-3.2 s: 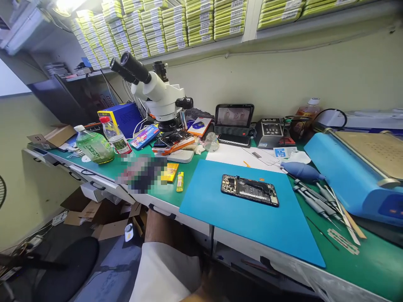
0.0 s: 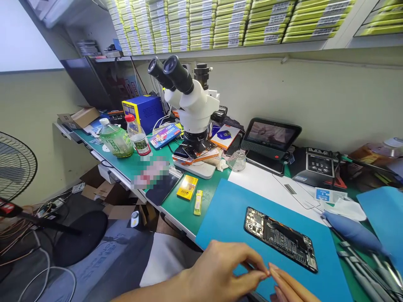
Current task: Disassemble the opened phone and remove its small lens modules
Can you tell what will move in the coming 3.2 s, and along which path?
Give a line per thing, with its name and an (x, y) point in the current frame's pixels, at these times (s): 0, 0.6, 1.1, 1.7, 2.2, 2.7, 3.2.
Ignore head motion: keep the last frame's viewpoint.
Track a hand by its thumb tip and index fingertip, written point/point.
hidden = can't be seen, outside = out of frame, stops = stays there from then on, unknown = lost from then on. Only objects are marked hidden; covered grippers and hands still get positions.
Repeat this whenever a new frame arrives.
black phone battery: (284, 240) (284, 240) (284, 240) (284, 240) (284, 245) (281, 241) (284, 252)
left hand: (268, 279)/(268, 273) (154, 226)/(153, 220) (150, 231)/(146, 226) (210, 246)/(215, 238) (267, 236)/(265, 218) stops

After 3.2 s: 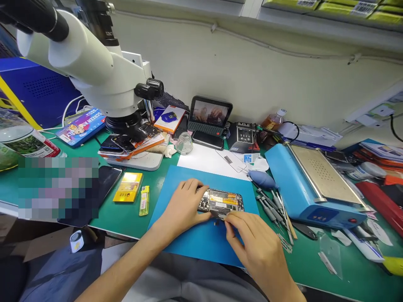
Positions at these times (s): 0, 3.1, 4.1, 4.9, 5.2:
opened black smartphone: (220, 204) (212, 211) (217, 215) (216, 232) (208, 219)
black phone battery: (222, 215) (174, 167) stops
left hand: (211, 204)/(209, 188) (196, 209)/(193, 199) (170, 211)/(177, 215) (215, 260)/(204, 237) (192, 243)/(199, 218)
right hand: (229, 220)/(225, 220) (181, 155)/(180, 155) (223, 224)/(228, 196) (242, 233)/(234, 219) (223, 233)/(217, 225)

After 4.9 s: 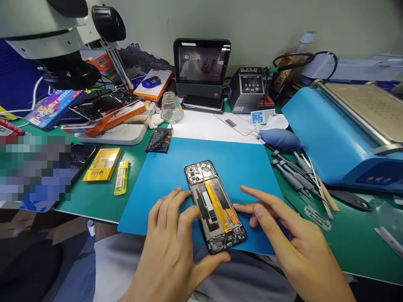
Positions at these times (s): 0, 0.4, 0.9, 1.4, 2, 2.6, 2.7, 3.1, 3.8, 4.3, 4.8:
opened black smartphone: (214, 206) (203, 191) (199, 190) (202, 190) (204, 191) (204, 189) (204, 191) (202, 189) stops
left hand: (218, 243)/(199, 214) (187, 223)/(191, 190) (193, 220)/(197, 198) (196, 217)/(206, 204) (193, 217)/(207, 205) (194, 215)/(209, 203) (194, 214)/(209, 203) (195, 214)/(209, 204) (223, 235)/(216, 188) (223, 229)/(214, 189) (223, 231)/(214, 189)
right hand: (254, 206)/(242, 188) (225, 207)/(217, 197) (220, 202)/(221, 211) unknown

